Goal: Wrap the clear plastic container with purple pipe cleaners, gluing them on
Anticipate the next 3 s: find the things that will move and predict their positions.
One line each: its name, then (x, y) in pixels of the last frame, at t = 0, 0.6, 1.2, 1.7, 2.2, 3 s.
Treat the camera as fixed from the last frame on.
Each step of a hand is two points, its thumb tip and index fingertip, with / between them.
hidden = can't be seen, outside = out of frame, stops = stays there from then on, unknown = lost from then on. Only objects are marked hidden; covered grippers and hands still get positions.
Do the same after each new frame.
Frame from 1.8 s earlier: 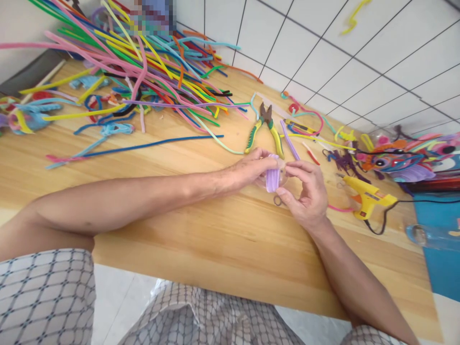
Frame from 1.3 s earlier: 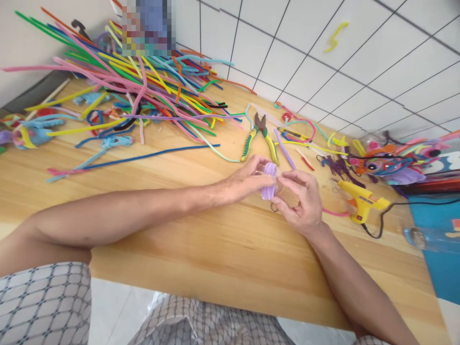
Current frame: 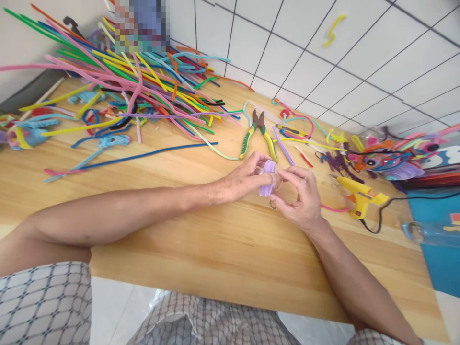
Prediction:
clear plastic container wrapped in purple pipe cleaners: (268, 178) (266, 175) (266, 171) (267, 167) (265, 168) (270, 173)
left hand: (278, 177)/(270, 166) (272, 165)/(266, 162) (270, 153)/(275, 166) (274, 166)/(266, 153) (273, 162)/(267, 155) (278, 178)/(273, 156)
right hand: (268, 192)/(277, 169) (272, 189)/(279, 168) (277, 186)/(278, 181) (272, 188)/(270, 186) (273, 189)/(271, 186) (276, 184)/(276, 185)

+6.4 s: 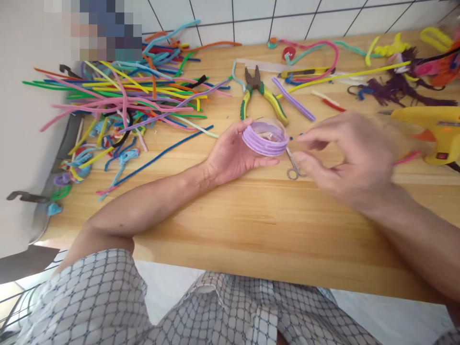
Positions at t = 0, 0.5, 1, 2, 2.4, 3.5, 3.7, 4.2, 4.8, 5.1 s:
clear plastic container wrapped in purple pipe cleaners: (265, 138) (267, 141) (267, 142) (269, 148) (268, 148) (274, 152) stops
left hand: (252, 118)/(278, 123) (257, 115)/(279, 127) (263, 123)/(271, 127) (277, 161)/(274, 133) (279, 162)/(274, 135) (282, 172)/(286, 136) (281, 172)/(285, 136) (278, 169)/(284, 136) stops

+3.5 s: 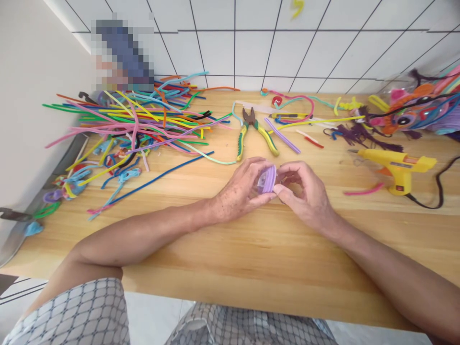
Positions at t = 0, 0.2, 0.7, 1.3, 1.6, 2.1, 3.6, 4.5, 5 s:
clear plastic container wrapped in purple pipe cleaners: (267, 179) (267, 180) (267, 180) (267, 179) (267, 179) (264, 177) (257, 179) (263, 178) (264, 173)
left hand: (275, 198)/(277, 167) (274, 197)/(276, 167) (271, 195)/(275, 167) (271, 194)/(275, 167) (271, 194)/(274, 167) (270, 190)/(271, 166) (258, 180)/(257, 163) (267, 184)/(265, 165) (270, 184)/(270, 164)
right hand: (274, 185)/(278, 175) (273, 185)/(277, 175) (292, 180)/(290, 184) (293, 177)/(292, 178) (282, 183)/(284, 172) (267, 195)/(272, 170) unknown

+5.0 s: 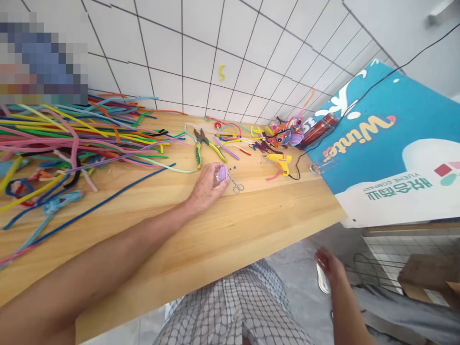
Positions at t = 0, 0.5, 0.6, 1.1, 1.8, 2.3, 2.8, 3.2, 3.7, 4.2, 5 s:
clear plastic container wrapped in purple pipe cleaners: (221, 174) (223, 177) (223, 178) (223, 178) (227, 181) (230, 181) (230, 182) (229, 181) stops
left hand: (227, 181)/(224, 168) (228, 184)/(227, 171) (227, 185)/(227, 171) (226, 185)/(224, 171) (232, 189)/(232, 171) (234, 192)/(234, 173) (234, 194)/(234, 172) (233, 193)/(233, 172) (233, 193)/(232, 172) (234, 195)/(232, 172) (232, 182)/(225, 170)
right hand: (329, 241)/(332, 251) (301, 206)/(298, 205) (278, 200)/(275, 199) (254, 183)/(252, 185) (231, 193)/(232, 169) (238, 188)/(235, 182) (241, 181)/(242, 183) (247, 169)/(246, 175) (229, 194)/(234, 170) (229, 196)/(231, 173) (233, 189)/(231, 173)

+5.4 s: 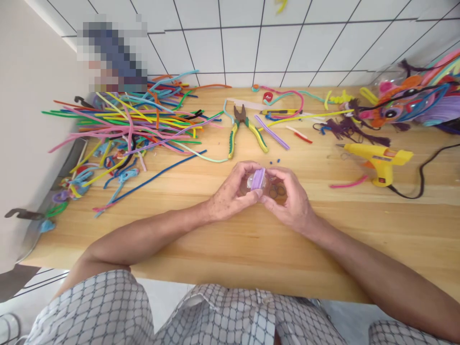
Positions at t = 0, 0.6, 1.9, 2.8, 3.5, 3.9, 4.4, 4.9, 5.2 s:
left hand: (261, 194)/(260, 169) (258, 190)/(260, 170) (258, 190)/(259, 172) (261, 193)/(259, 172) (262, 193)/(262, 171) (263, 198)/(265, 173) (263, 201)/(263, 171) (265, 205)/(264, 169) (263, 199)/(261, 164)

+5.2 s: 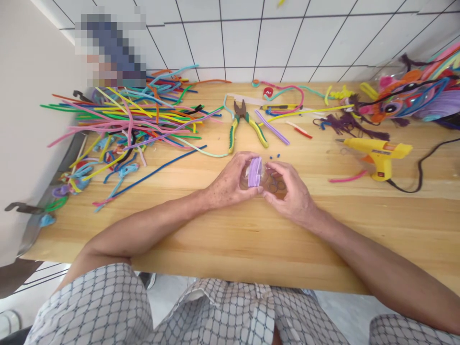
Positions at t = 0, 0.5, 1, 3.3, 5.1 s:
left hand: (263, 192)/(261, 158) (263, 191)/(264, 159) (249, 147)/(260, 166) (255, 156)/(255, 159) (263, 185)/(261, 156)
right hand: (261, 191)/(266, 163) (270, 184)/(274, 166) (265, 191)/(269, 168) (259, 199)/(257, 178) unknown

